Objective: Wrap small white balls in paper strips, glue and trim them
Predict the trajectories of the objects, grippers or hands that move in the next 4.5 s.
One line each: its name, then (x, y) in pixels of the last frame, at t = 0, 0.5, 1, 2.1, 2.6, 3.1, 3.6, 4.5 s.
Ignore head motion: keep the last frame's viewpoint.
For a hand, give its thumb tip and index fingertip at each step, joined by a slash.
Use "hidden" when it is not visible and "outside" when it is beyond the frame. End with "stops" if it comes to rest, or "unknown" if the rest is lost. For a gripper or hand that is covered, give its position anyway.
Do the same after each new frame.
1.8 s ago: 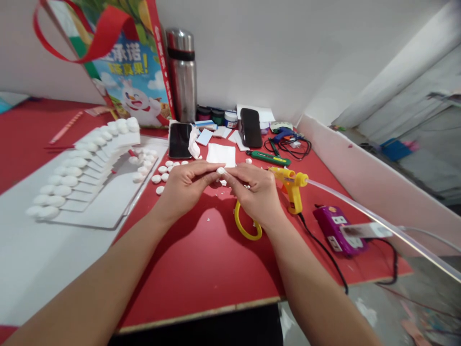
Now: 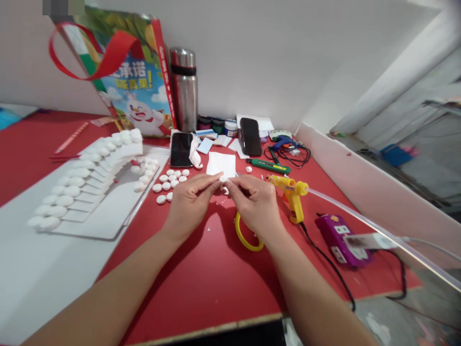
right hand: (228, 183)/(222, 191) (233, 170)/(222, 184) (228, 180)/(223, 181) (224, 185)/(224, 188) (226, 184)/(223, 189) (226, 185)/(226, 190) (222, 183)/(224, 190) (224, 188)/(229, 179)

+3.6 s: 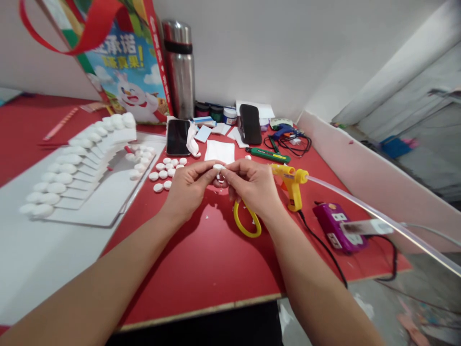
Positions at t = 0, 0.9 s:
right hand: (220, 170)/(223, 178) (222, 175)/(228, 166)

